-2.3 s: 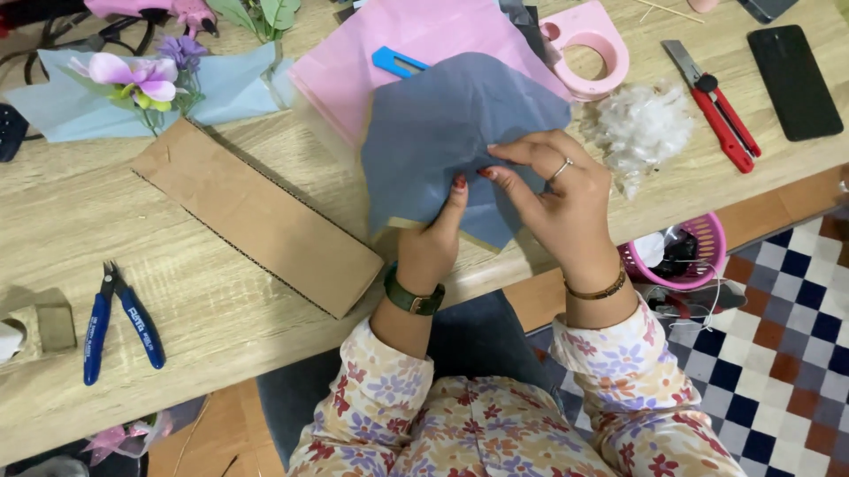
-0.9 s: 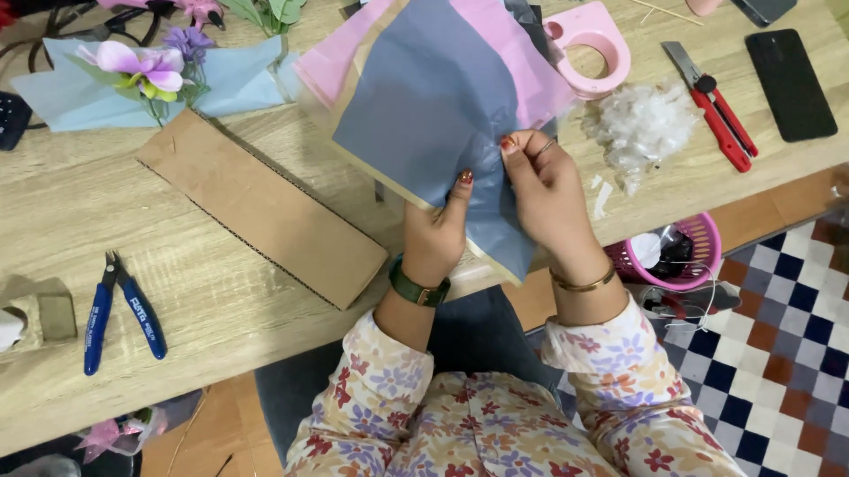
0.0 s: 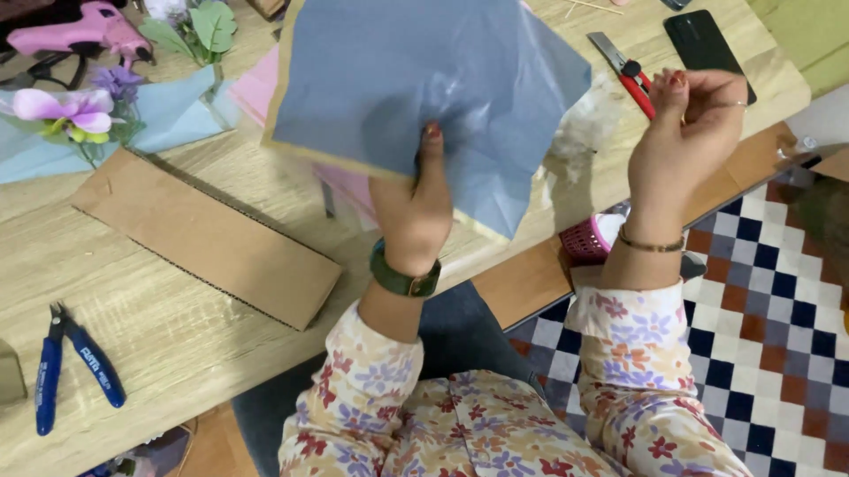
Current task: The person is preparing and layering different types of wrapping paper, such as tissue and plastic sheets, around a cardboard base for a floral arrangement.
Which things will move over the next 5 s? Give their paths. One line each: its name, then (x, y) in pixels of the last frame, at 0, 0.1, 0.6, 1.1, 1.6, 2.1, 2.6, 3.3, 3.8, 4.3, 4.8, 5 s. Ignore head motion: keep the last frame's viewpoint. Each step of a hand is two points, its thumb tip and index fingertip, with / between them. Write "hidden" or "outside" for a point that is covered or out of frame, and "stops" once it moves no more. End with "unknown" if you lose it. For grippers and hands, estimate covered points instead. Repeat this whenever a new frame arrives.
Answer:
blue-gray wrapping sheet with gold border: (427, 90) (471, 70) (463, 78) (362, 134) (361, 142) (371, 150) (363, 139) (390, 139) (408, 126) (470, 121) (392, 149) (386, 161)
left hand: (432, 131)/(432, 117) (473, 93)/(470, 77) (445, 118)/(440, 104) (386, 180)/(367, 156) (375, 180)/(364, 166) (393, 177)/(388, 178) (385, 178)/(397, 184) (399, 186)/(408, 207) (400, 184)/(372, 232) (441, 150)/(420, 134) (381, 187)/(389, 203) (362, 219)/(297, 186)
right hand: (683, 71)/(682, 81) (633, 86)/(623, 85) (629, 89)/(637, 79) (399, 179)/(396, 151) (386, 165)/(387, 153) (398, 157)/(395, 157) (396, 163)/(401, 145) (454, 128)/(452, 134) (570, 84)/(579, 85) (595, 120)/(589, 139) (465, 162)/(485, 90) (459, 158)/(469, 86)

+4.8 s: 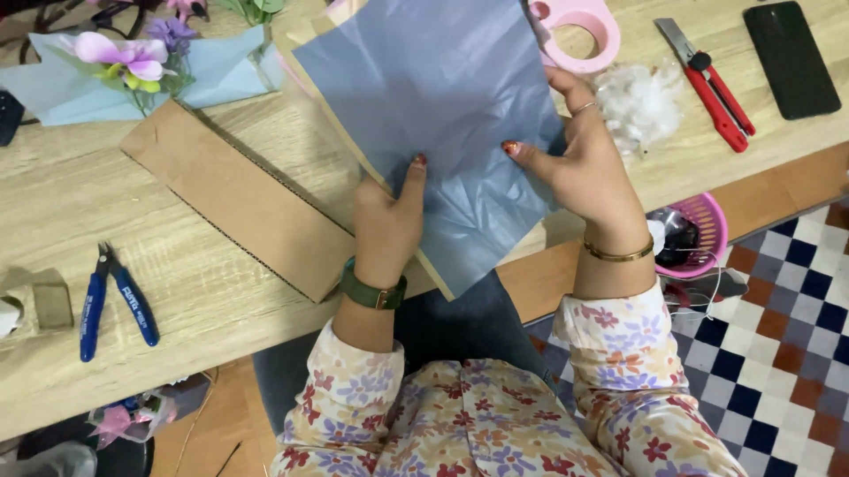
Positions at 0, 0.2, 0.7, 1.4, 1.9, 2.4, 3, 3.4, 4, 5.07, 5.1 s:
blue-gray wrapping sheet with gold border: (435, 122) (428, 134) (465, 198) (503, 106) (466, 155) (458, 141) (467, 161) (465, 180) (514, 141) (458, 175) (455, 166)
left hand: (420, 160)/(425, 179) (397, 192)/(336, 151) (473, 225)/(477, 109) (447, 169)/(451, 159) (411, 196)/(428, 187) (432, 213)/(437, 234) (421, 210)/(428, 239) (407, 197)/(420, 249) (459, 150)/(445, 201) (378, 183)/(391, 195) (380, 182)/(391, 194)
right hand: (510, 143)/(541, 67) (504, 138)/(525, 62) (484, 196)/(461, 119) (455, 177)/(469, 129) (435, 218)/(432, 181) (441, 199)/(441, 197) (453, 190)/(453, 198) (471, 168)/(468, 180) (634, 124)/(638, 125) (514, 87)/(511, 104) (518, 84)/(513, 102)

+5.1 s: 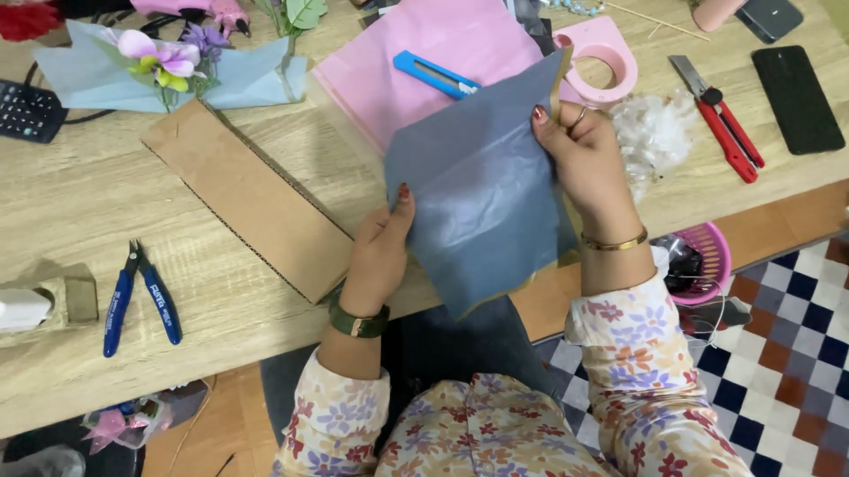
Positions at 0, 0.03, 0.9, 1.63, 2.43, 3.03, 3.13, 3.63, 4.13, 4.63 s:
blue-gray wrapping sheet with gold border: (480, 192) (477, 183) (489, 149) (452, 139) (463, 132) (470, 132) (460, 134) (448, 118) (447, 132) (464, 138)
left hand: (404, 195)/(413, 208) (407, 195)/(413, 208) (458, 176)/(406, 148) (379, 179)/(376, 157) (442, 203)/(407, 173) (446, 208)/(424, 182) (445, 207)/(422, 182) (439, 207)/(416, 184) (447, 211)/(416, 184) (453, 209)/(424, 184)
right hand: (537, 112)/(533, 128) (540, 109)/(536, 126) (583, 122)/(574, 136) (504, 151)/(539, 76) (440, 221)/(445, 183) (460, 214)/(464, 206) (464, 213)/(461, 205) (453, 202)/(451, 191) (463, 198)/(459, 199) (478, 194)/(470, 204)

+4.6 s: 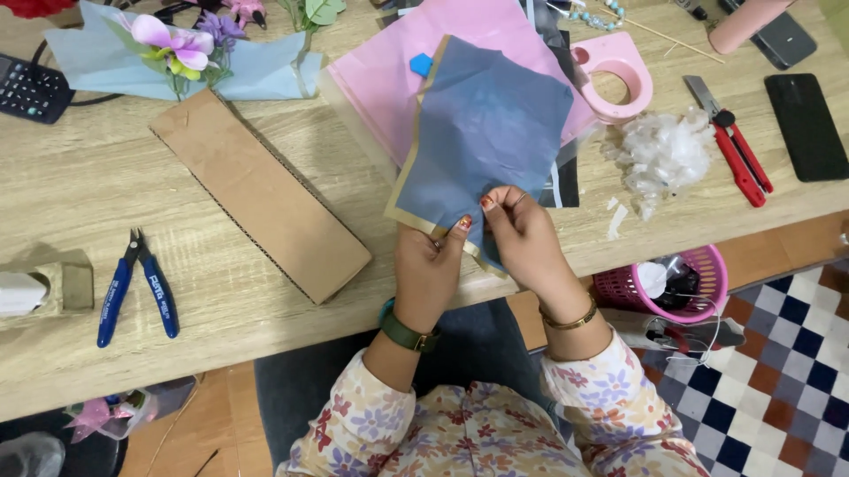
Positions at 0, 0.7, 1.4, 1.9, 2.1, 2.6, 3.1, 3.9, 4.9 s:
blue-gray wrapping sheet with gold border: (480, 146) (545, 144) (499, 124) (443, 109) (431, 113) (439, 116) (441, 122) (450, 125) (439, 130)
left hand: (465, 217)/(437, 190) (537, 191)/(535, 185) (468, 175)/(461, 171) (422, 207)/(434, 204) (465, 219)/(446, 209) (468, 220)/(459, 239) (466, 218)/(460, 239) (461, 222)/(464, 220) (465, 231)/(464, 245)
right hand: (490, 203)/(482, 212) (736, 137)/(732, 139) (680, 166)/(687, 164) (501, 182)/(532, 137) (485, 196)/(481, 174) (476, 211)/(475, 195) (481, 203)/(479, 201) (483, 202)/(482, 201) (492, 199)/(482, 209)

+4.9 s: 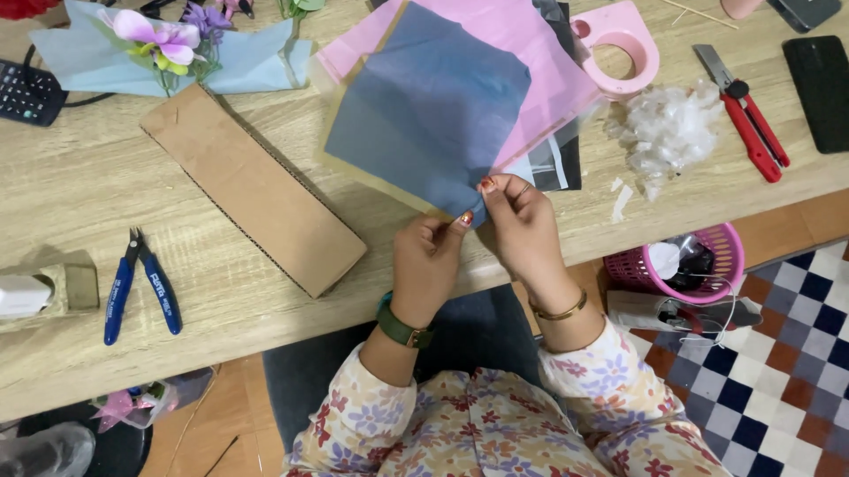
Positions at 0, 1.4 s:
blue-gray wrapping sheet with gold border: (427, 113) (398, 132)
left hand: (458, 217)/(459, 231) (465, 227)/(443, 221)
right hand: (484, 182)/(475, 193) (483, 166)/(487, 130)

